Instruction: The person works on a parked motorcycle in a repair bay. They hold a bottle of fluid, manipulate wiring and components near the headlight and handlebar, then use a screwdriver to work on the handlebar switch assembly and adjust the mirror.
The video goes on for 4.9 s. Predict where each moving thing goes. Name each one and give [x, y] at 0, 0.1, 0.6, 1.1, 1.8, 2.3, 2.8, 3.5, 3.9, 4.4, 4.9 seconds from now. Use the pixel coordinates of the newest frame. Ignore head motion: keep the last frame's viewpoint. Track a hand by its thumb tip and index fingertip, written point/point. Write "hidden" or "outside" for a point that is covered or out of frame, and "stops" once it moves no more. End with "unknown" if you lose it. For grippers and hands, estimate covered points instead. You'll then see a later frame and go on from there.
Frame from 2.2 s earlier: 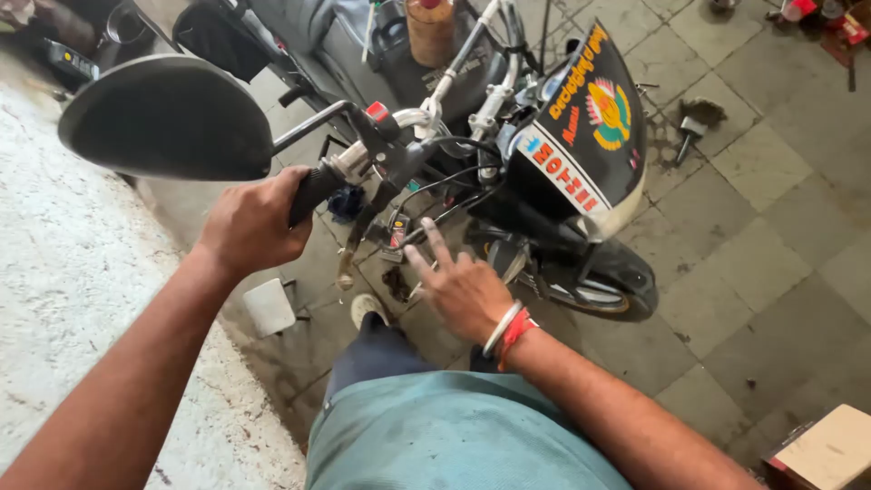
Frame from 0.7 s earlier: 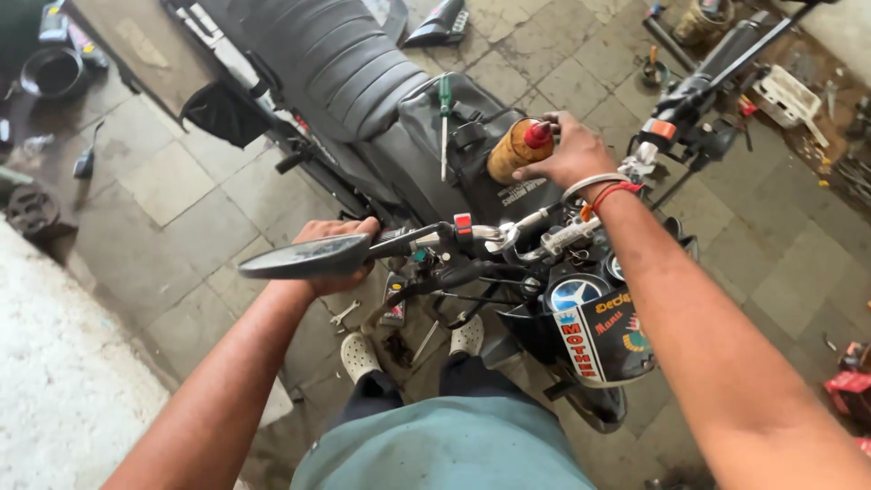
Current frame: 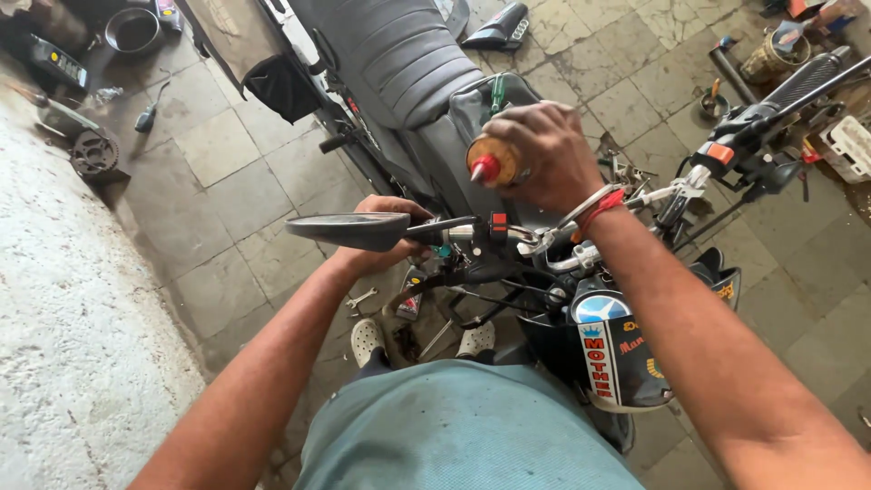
orange oil bottle with red nozzle: [497, 159] [493, 169] [481, 169] [481, 169] [481, 168] [481, 170] [482, 167] [481, 167] [515, 156] [600, 144] [599, 142]
left hand: [425, 249]/[432, 222] [424, 247]/[432, 220] [426, 250]/[434, 220] [427, 253]/[432, 221] [425, 256]/[422, 229] [430, 251]/[433, 214] [426, 235]/[424, 214] [429, 253]/[434, 219] [430, 238]/[425, 209] [433, 230]/[421, 200] [437, 230]/[429, 201]
right hand: [494, 186]/[490, 129] [484, 193]/[477, 141] [477, 189]/[454, 177] [481, 188]/[457, 177] [482, 190]/[457, 176] [484, 193]/[458, 177] [480, 193]/[458, 179] [482, 189]/[463, 179] [498, 184]/[515, 132] [575, 169]/[616, 124] [573, 168]/[616, 120]

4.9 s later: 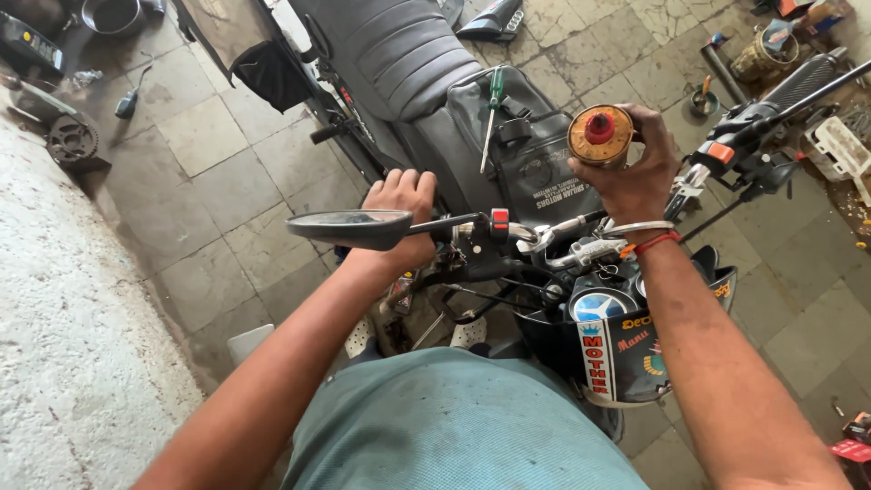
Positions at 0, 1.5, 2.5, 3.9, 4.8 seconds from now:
left hand: [435, 225]/[427, 195] [441, 225]/[439, 202] [433, 235]/[420, 222] [432, 228]/[435, 200] [447, 234]/[435, 227]

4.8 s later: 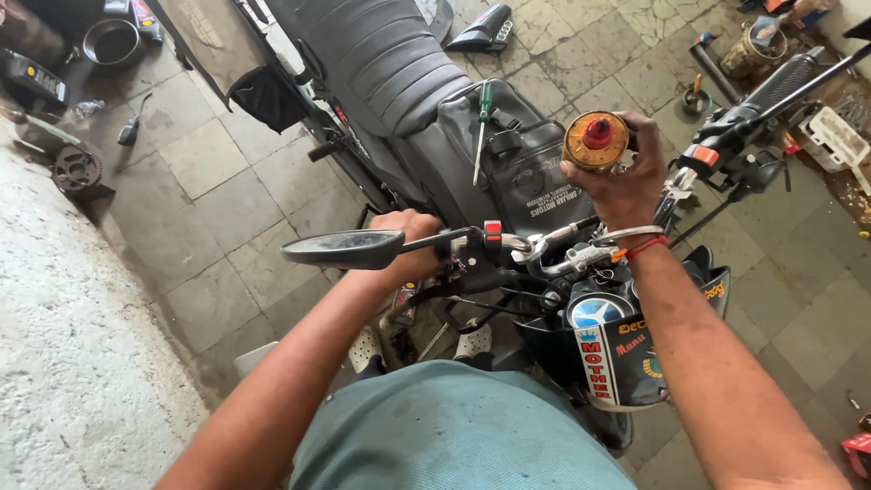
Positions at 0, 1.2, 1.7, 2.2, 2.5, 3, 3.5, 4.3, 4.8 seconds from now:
orange oil bottle with red nozzle: [596, 142] [586, 150] [584, 147] [586, 148] [588, 148] [589, 150] [586, 148] [566, 158] [484, 187]
left hand: [441, 248]/[429, 242] [438, 248]/[433, 245] [436, 254]/[429, 248] [420, 251]/[418, 245] [439, 253]/[430, 248] [434, 248]/[422, 244] [417, 249]/[410, 243] [434, 247]/[422, 243] [424, 257]/[423, 245]
right hand: [562, 166]/[614, 124] [557, 174]/[609, 129] [555, 172]/[607, 128] [556, 172]/[605, 128] [557, 173]/[606, 130] [559, 172]/[607, 128] [557, 172]/[605, 127] [548, 180]/[585, 131] [478, 205]/[465, 178]

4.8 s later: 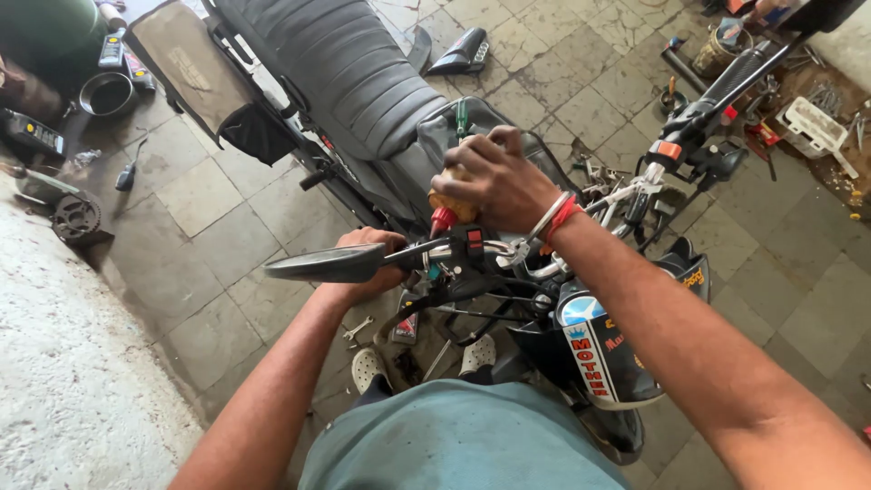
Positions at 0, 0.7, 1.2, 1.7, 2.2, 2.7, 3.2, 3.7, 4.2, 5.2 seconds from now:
orange oil bottle with red nozzle: [457, 195] [448, 189] [449, 187] [486, 177] [535, 162] stops
left hand: [408, 268]/[407, 257] [404, 264]/[406, 251] [409, 275]/[411, 251] [414, 265]/[412, 239] [417, 258]/[413, 233] [418, 266]/[414, 235] [410, 260]/[405, 231] [417, 266]/[410, 237] [433, 275]/[419, 246] [441, 265]/[434, 254]
right hand: [455, 213]/[437, 188] [445, 206]/[427, 203] [447, 206]/[429, 200] [469, 204]/[478, 158] [528, 196]/[541, 141] [529, 194]/[542, 140] [522, 189]/[539, 137] stops

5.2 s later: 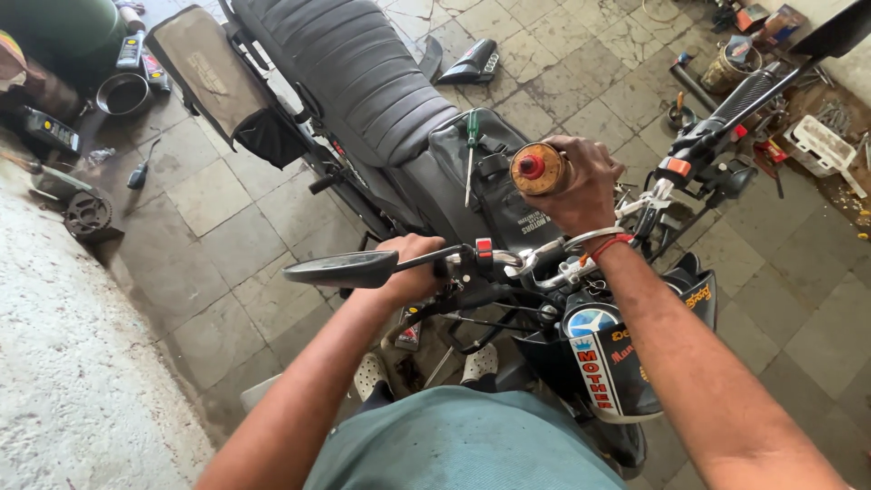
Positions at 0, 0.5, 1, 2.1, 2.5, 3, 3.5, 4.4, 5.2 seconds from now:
left hand: [444, 271]/[437, 261] [440, 271]/[432, 262] [442, 270]/[433, 264] [421, 268]/[417, 259] [422, 270]/[411, 263] [422, 265]/[411, 260] [437, 272]/[429, 259] [430, 267]/[422, 261] [425, 271]/[420, 264]

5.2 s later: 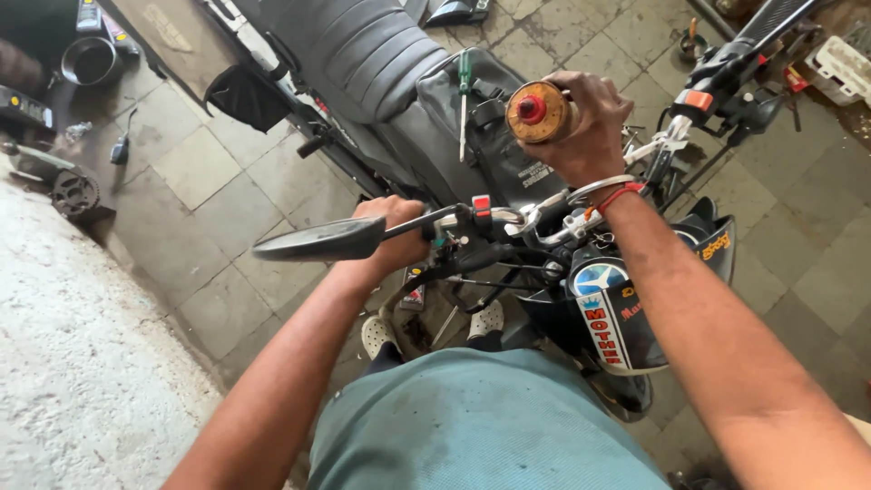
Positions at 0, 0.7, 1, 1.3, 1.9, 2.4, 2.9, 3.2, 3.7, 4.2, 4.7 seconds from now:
orange oil bottle with red nozzle: [539, 113] [537, 114] [536, 115] [538, 114] [535, 116] [535, 115] [534, 113] [534, 117] [536, 117] [528, 130] [525, 139]
left hand: [421, 234]/[416, 227] [420, 232]/[412, 227] [422, 235]/[417, 226] [430, 234]/[422, 225] [415, 231]/[407, 228] [422, 234]/[417, 227] [435, 232]/[426, 223] [422, 234]/[415, 226] [406, 233]/[394, 220] [405, 240]/[403, 219] [387, 255]/[389, 218]
right hand: [522, 143]/[545, 88] [520, 143]/[545, 87] [518, 143]/[544, 87] [518, 143]/[545, 87] [518, 143]/[543, 89] [518, 144]/[544, 88] [518, 145]/[543, 87] [519, 145]/[544, 87] [519, 146]/[544, 91] [514, 159]/[543, 103] [525, 177]/[542, 99]

